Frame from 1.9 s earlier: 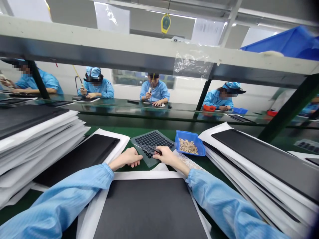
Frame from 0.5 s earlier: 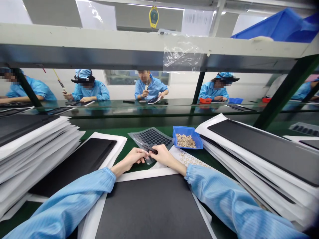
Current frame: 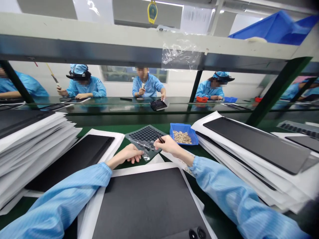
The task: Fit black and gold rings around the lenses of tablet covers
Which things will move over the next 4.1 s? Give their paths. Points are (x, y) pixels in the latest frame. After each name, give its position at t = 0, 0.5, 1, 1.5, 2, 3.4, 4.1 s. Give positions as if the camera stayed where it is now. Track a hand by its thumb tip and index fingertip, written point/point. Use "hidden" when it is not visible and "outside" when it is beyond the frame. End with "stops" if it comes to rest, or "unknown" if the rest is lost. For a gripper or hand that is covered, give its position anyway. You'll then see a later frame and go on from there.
black tweezers: (160, 140) (212, 215) (208, 218) (248, 231) outside (240, 234) (239, 229)
black tablet cover on white liner: (147, 206) (138, 200) (135, 200) (133, 205) (131, 206) stops
left hand: (146, 153)/(140, 159) (190, 238)/outside outside outside outside outside outside
right hand: (156, 145)/(155, 149) outside (209, 235)/outside (233, 212)/(220, 232) (215, 220)/(215, 232) (212, 221)/(216, 236) (215, 222)/(215, 229)

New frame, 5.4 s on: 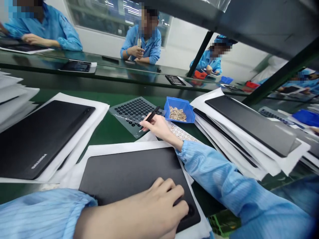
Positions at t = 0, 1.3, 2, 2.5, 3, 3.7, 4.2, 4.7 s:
black tweezers: (149, 119) (187, 144) (213, 144) (188, 133) (203, 132) (186, 128) (216, 190) (215, 197)
black tablet cover on white liner: (137, 183) (139, 186) (148, 181) (103, 155) (64, 133) (69, 125) stops
black tablet cover on white liner: hidden hidden hidden (129, 190) (129, 190) (142, 181) (129, 197) (117, 179)
gold ring: hidden hidden hidden hidden hidden hidden (194, 210) (187, 205)
left hand: (176, 220)/(174, 218) (152, 148)/(152, 145) (158, 142)/(147, 150) unknown
right hand: (140, 124)/(144, 126) (182, 147)/(184, 153) (195, 144)/(196, 154) (176, 134)/(177, 146) (196, 124)/(193, 136) (180, 125)/(181, 129) (210, 183)/(206, 191) (207, 190)/(204, 197)

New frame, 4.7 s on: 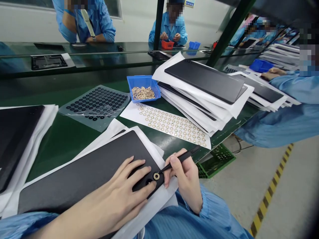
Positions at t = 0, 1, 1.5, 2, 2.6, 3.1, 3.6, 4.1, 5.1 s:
black tweezers: (179, 159) (185, 166) (182, 167) (185, 167) (185, 166) (193, 118) (141, 73) (98, 110) (100, 110)
black tablet cover on white liner: (92, 179) hidden hidden (108, 165) (92, 178) (95, 176) (94, 180) (95, 183) (95, 183)
gold ring: (157, 176) hidden hidden (161, 179) (157, 176) (161, 140) hidden hidden hidden
right hand: (172, 156)/(172, 163) (172, 167)/(175, 167) (176, 169)/(173, 166) (177, 166)/(173, 167) (174, 166)/(172, 171) (177, 122)/(174, 128) (139, 75)/(138, 75) (97, 114)/(104, 114) (94, 114)/(100, 118)

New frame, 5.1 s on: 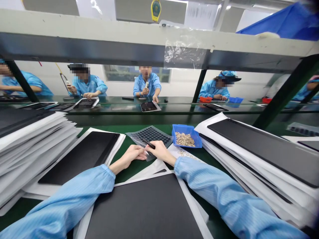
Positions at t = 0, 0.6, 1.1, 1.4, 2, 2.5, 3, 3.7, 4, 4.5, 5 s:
black tweezers: (151, 145) (157, 140) (211, 218) (217, 232) (211, 236) outside outside outside outside outside outside
black tablet cover on white liner: (142, 211) (142, 211) (143, 222) (139, 213) (137, 213) (137, 209) stops
left hand: (147, 151)/(146, 153) (146, 154)/(142, 158) (180, 214)/(178, 220) (181, 233)/outside (182, 232)/outside outside outside outside outside outside outside
right hand: (146, 147)/(149, 151) (154, 144)/(154, 148) (200, 233)/(204, 238) outside outside (222, 232)/outside (213, 238)/outside outside (213, 237)/outside (212, 236)/outside outside/(215, 238)

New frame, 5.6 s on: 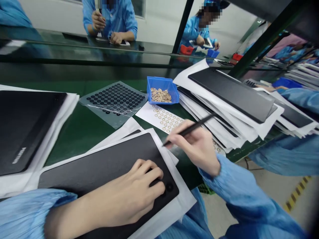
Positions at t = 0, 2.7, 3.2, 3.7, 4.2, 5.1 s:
black tweezers: (189, 129) (162, 115) (160, 114) (182, 106) (175, 110) (190, 157)
black tablet cover on white liner: (110, 179) (80, 169) outside outside (55, 122) (55, 122)
black tablet cover on white liner: hidden (110, 184) (110, 184) (110, 184) (130, 173) (109, 196)
black lens ring: (169, 187) (157, 145) hidden hidden hidden hidden
left hand: (152, 193)/(154, 198) (69, 92)/(59, 113) outside outside (160, 137)/(162, 129) (160, 135)/(161, 127)
right hand: (167, 136)/(171, 140) (153, 115)/(154, 125) (150, 117)/(155, 126) (175, 93)/(169, 114) (167, 107)/(170, 111) (183, 150)/(181, 157)

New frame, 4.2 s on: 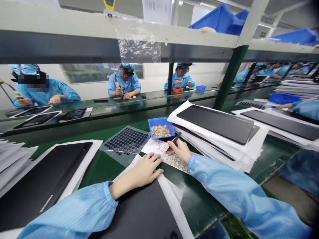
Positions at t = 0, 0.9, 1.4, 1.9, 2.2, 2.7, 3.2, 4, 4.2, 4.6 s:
black tweezers: (173, 143) (187, 185) (196, 207) (196, 208) (197, 209) (197, 209) (206, 216) (202, 198) (186, 131) (160, 120)
black tablet cover on white liner: (140, 214) outside (110, 227) (109, 227) (109, 227) (110, 225) (111, 225) (115, 223) (117, 222) (123, 233)
gold ring: hidden (174, 213) (175, 233) (174, 232) (174, 233) (174, 233) (175, 228) (178, 219) (168, 145) hidden
left hand: (164, 170)/(165, 161) (163, 168)/(164, 159) outside outside outside outside outside/(179, 238) outside outside (119, 160)/(117, 165)
right hand: (166, 141)/(170, 144) (178, 178)/(182, 187) (187, 203)/(190, 215) (186, 203)/(189, 214) (186, 205)/(190, 217) (186, 208)/(189, 216) (193, 219)/(190, 218) (197, 197)/(195, 200) (173, 134)/(174, 137) (156, 119)/(158, 122)

